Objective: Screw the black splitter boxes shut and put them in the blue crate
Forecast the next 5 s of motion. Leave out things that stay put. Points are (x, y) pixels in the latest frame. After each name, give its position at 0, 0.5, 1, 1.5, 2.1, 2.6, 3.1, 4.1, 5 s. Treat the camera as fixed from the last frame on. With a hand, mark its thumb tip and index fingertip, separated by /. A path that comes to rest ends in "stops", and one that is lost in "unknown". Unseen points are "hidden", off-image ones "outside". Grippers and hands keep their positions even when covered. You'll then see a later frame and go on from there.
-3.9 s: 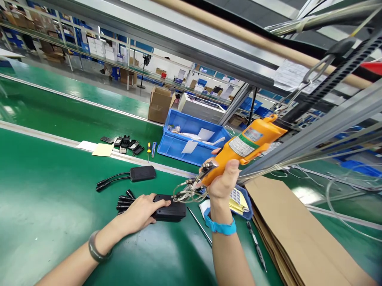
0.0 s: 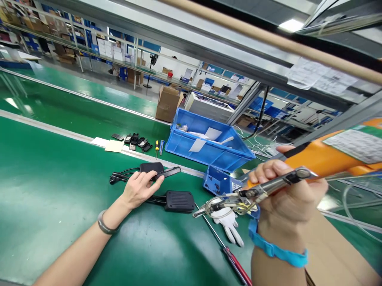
orange electric screwdriver: (334, 155) (272, 151) (258, 161) (300, 162) (252, 149) (248, 152) (294, 125) (213, 143) (238, 158)
left hand: (148, 179)/(164, 178) (152, 177)/(155, 165) (172, 212)/(178, 196) (171, 210)/(179, 196) (170, 210)/(179, 197) (167, 212)/(179, 197) (173, 212)/(182, 196) (174, 211)/(182, 198) (177, 209)/(176, 190)
right hand: (275, 162)/(282, 154) (233, 158)/(237, 155) (223, 167)/(227, 166) (261, 168)/(251, 158) (248, 157)/(227, 152) (242, 162)/(224, 156) (282, 139)/(246, 129) (189, 152)/(193, 152) (201, 166)/(206, 164)

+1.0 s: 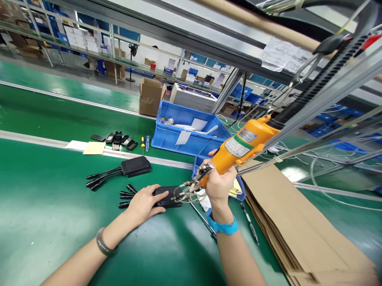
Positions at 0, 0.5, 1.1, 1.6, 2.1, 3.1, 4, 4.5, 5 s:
orange electric screwdriver: (237, 149) (273, 147) (231, 138) (227, 142) (265, 109) (193, 136) (216, 149) (224, 157) (264, 139)
black splitter box with cables: (168, 195) (168, 195) (168, 195) (168, 195) (168, 195) (168, 195) (168, 195) (168, 195) (136, 163)
left hand: (163, 209)/(168, 193) (161, 208)/(168, 192) (160, 207)/(169, 193) (158, 210)/(169, 193) (164, 209)/(171, 191) (165, 208)/(172, 193) (168, 206)/(164, 187) (164, 203)/(163, 185) (145, 181)/(147, 170)
right hand: (205, 160)/(209, 157) (239, 157)/(231, 147) (227, 147)/(208, 143) (222, 152)/(206, 148) (255, 126)/(222, 118) (170, 148)/(174, 147) (182, 161)/(187, 159) (188, 167)/(196, 163) (226, 152)/(231, 152)

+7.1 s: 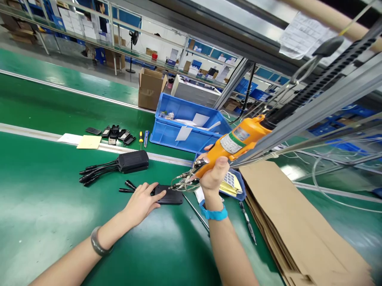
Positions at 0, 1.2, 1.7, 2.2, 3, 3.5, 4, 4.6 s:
orange electric screwdriver: (230, 145) (194, 137) (197, 147) (233, 137) (209, 162) (276, 122) (224, 111) (224, 111)
black splitter box with cables: (134, 168) (134, 168) (134, 168) (134, 168) (134, 168) (134, 168) (140, 166) (145, 212)
black splitter box with cables: (134, 164) (134, 164) (134, 164) (134, 164) (134, 164) (134, 164) (140, 172) (143, 222)
black splitter box with cables: (133, 159) (133, 159) (133, 159) (133, 159) (133, 159) (133, 159) (139, 177) (140, 231)
black splitter box with cables: (168, 195) (168, 195) (168, 195) (168, 195) (168, 195) (130, 156) (138, 187) (139, 245)
left hand: (156, 203)/(165, 192) (164, 207)/(167, 193) (163, 208)/(167, 194) (160, 209)/(160, 180) (159, 205)/(161, 182) (127, 164)/(123, 144) (130, 192)/(139, 161) (133, 247)/(127, 202)
right hand: (224, 156)/(205, 152) (190, 145)/(175, 148) (197, 154)/(181, 150) (218, 154)/(197, 141) (196, 174)/(185, 163) (264, 136)/(231, 132) (203, 192)/(200, 181) (147, 253)/(162, 203)

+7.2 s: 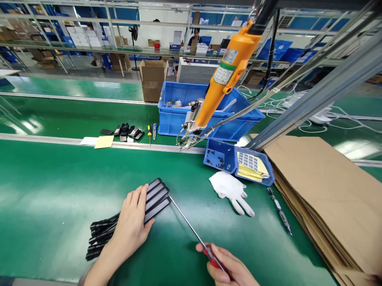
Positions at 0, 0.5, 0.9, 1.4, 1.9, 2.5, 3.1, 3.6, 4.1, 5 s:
black splitter box with cables: (150, 187) (150, 186) (150, 185) (150, 185) (150, 184) (148, 182) (140, 154) (156, 186) (153, 190) outside
black splitter box with cables: (153, 192) (153, 192) (152, 191) (153, 190) (153, 189) (151, 188) (138, 160) (147, 187) (144, 192) outside
black splitter box with cables: (156, 199) (155, 198) (155, 197) (152, 200) (151, 199) (151, 196) (135, 168) (138, 188) (136, 194) outside
black splitter box with cables: (157, 207) (156, 207) (156, 206) (155, 207) (153, 206) (154, 202) (130, 188) (128, 189) (127, 198) outside
long red-handled screwdriver: (201, 241) (202, 242) (201, 233) (194, 228) (194, 239) (212, 229) (223, 206) (226, 204) stops
left hand: (147, 213)/(149, 184) (147, 212)/(149, 183) (147, 212)/(147, 183) (146, 213)/(148, 182) (146, 211)/(149, 182) (150, 203)/(142, 177) (143, 196)/(133, 169) (126, 182)/(153, 185) (134, 189)/(155, 194) (277, 254)/(276, 264)
right hand: (210, 244)/(194, 250) (208, 243)/(191, 241) (206, 237)/(194, 229) (195, 238)/(189, 221) (197, 232)/(180, 236) (209, 232)/(202, 220) (225, 221)/(225, 207) unknown

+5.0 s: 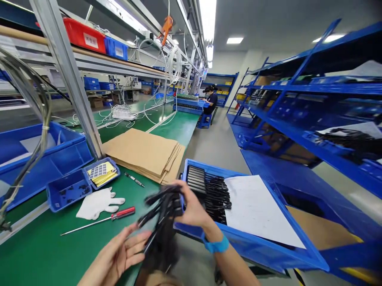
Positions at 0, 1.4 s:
black splitter box with cables: (178, 200) (211, 190)
black splitter box with cables: (173, 202) (212, 195)
black splitter box with cables: (168, 203) (214, 199)
black splitter box with cables: (164, 206) (217, 205)
left hand: (125, 226)/(141, 223) (197, 191)/(194, 194)
right hand: (168, 214)/(170, 185) (218, 206)/(217, 196)

